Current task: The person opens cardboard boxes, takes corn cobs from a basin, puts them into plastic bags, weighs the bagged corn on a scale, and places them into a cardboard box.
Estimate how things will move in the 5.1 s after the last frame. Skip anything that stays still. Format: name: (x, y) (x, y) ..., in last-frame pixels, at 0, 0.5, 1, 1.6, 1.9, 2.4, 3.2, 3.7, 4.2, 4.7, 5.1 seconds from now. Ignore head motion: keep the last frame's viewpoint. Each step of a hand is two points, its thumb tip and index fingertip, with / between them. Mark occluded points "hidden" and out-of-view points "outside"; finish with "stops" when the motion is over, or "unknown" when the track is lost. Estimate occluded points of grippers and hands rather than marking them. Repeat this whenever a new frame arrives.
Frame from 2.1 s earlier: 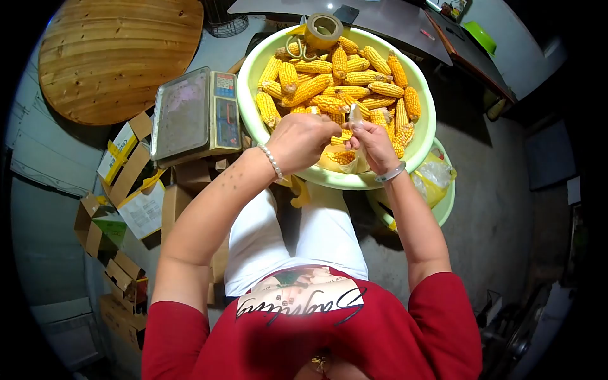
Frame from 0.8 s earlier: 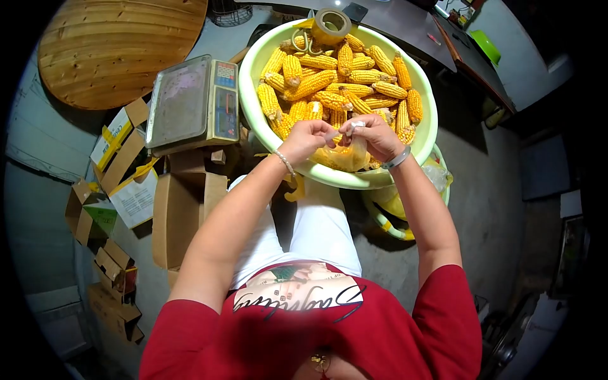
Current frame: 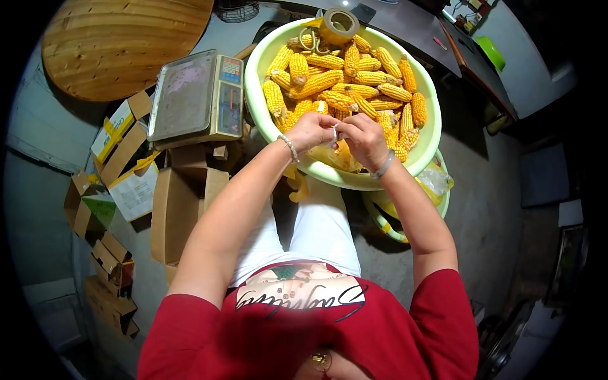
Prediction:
clear plastic bag of corn: (338, 155) (334, 153) (335, 150) (331, 158) (335, 164) (154, 168) (178, 235) (189, 201) (190, 185) (201, 189) (195, 186)
left hand: (335, 135)/(344, 132) (325, 127)/(324, 131) (319, 125)/(317, 130) (339, 126)/(337, 118) (343, 144)/(347, 140) (242, 88)/(248, 92) (178, 220)/(178, 219) (195, 203)/(196, 202) (195, 188)/(195, 187) (211, 194)/(209, 194) (205, 198)/(207, 195)
right hand: (345, 132)/(340, 127) (347, 141)/(341, 133) (351, 137)/(348, 132) (341, 130)/(337, 131) (341, 128)/(339, 129) (362, 133)/(358, 127) (326, 156)/(325, 153) (332, 156)/(331, 154) (332, 158)/(331, 156) (328, 158)/(327, 156) (326, 157)/(325, 155)

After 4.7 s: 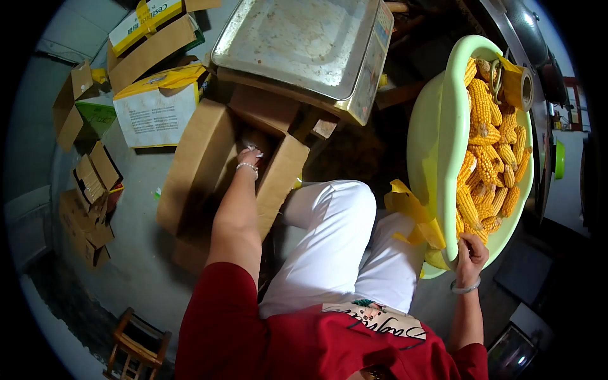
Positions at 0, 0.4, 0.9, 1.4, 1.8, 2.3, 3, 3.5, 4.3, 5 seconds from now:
clear plastic bag of corn: (254, 146) (254, 147) (255, 147) hidden hidden hidden hidden hidden (316, 250) (316, 250)
clear plastic bag: hidden hidden hidden hidden hidden hidden hidden (478, 264) (472, 303) (511, 267)
left hand: (258, 149)/(254, 146) (254, 159)/(257, 155) (254, 167)/(253, 160) (319, 183)/(318, 176) (374, 214)/(375, 206) (374, 216)/(377, 209) (375, 212)/(377, 205) (376, 211)/(377, 205) (481, 295)/(484, 289) (483, 270)/(475, 267)
right hand: (462, 241)/(462, 238) (462, 241)/(462, 238) (463, 243)/(464, 238) (472, 251)/(470, 247) (482, 273)/(486, 271) (466, 258)/(465, 254) (451, 249)/(452, 247) (490, 272)/(489, 269) (529, 303)/(539, 275) (503, 290)/(508, 286)

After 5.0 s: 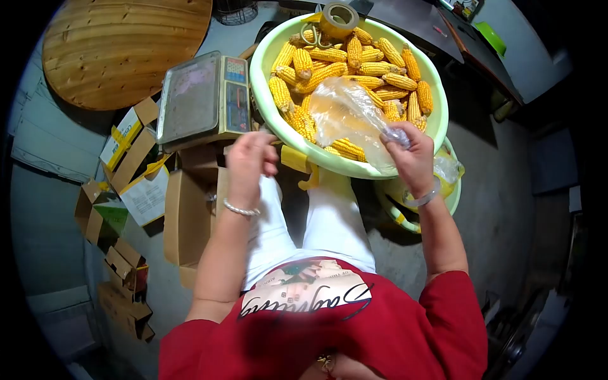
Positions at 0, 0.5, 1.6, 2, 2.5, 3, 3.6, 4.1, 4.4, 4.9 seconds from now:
clear plastic bag: (350, 116) (326, 140) (337, 159) (351, 178) (338, 149) (342, 119) (348, 124) (350, 128) (354, 134) (349, 135)
left hand: (262, 133)/(272, 139) (320, 140)/(333, 144) (324, 121)/(325, 123) (349, 149)/(342, 137) (309, 119)/(313, 115) (302, 113)/(306, 115) (325, 119)/(319, 118) (312, 108)/(306, 109) (327, 106)/(314, 116) (320, 113)/(312, 111)
right hand: (381, 140)/(383, 133) (351, 160)/(350, 145) (337, 151)/(343, 109) (372, 119)/(361, 110) (358, 137)/(358, 112) (382, 119)/(380, 114) (376, 109)/(375, 114) (395, 125)/(387, 115) (409, 113)/(404, 106) (385, 99)/(384, 90)

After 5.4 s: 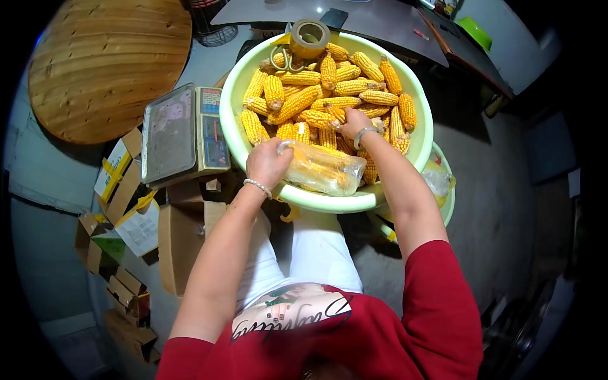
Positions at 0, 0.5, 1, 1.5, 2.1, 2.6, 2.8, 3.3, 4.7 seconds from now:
clear plastic bag: (322, 169) (322, 169) (321, 169) (321, 169) (322, 175) (309, 165) (311, 167) (312, 163) (311, 170)
long yellow corn cob: (295, 104) (295, 104) (282, 110) (293, 97) (324, 133) (311, 152) (311, 156) (311, 167) (310, 176)
left hand: (289, 150)/(283, 148) (290, 152)/(283, 151) (288, 152)/(282, 152) (288, 148)/(282, 152) (287, 144)/(282, 152) (280, 146)/(281, 145) (282, 144)/(282, 146) (278, 140)/(278, 145) (263, 142)/(262, 138)
right hand: (341, 126)/(347, 117) (325, 115)/(330, 105) (305, 107)/(292, 94) (317, 103)/(310, 94) (322, 175)/(303, 143) (338, 159)/(319, 143) (334, 161)/(321, 144) (338, 175)/(342, 165) (376, 135)/(370, 132)

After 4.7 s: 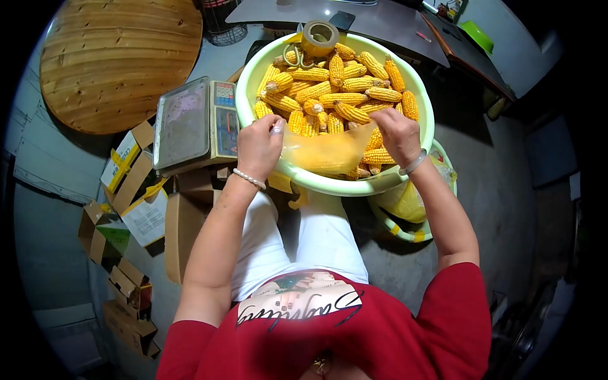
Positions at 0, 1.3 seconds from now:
clear plastic bag: (323, 150) (340, 152)
long yellow corn cob: (321, 157) (336, 158)
left hand: (280, 123)/(279, 120) (351, 119)/(345, 120)
right hand: (381, 121)/(376, 117) (352, 115)/(350, 110)

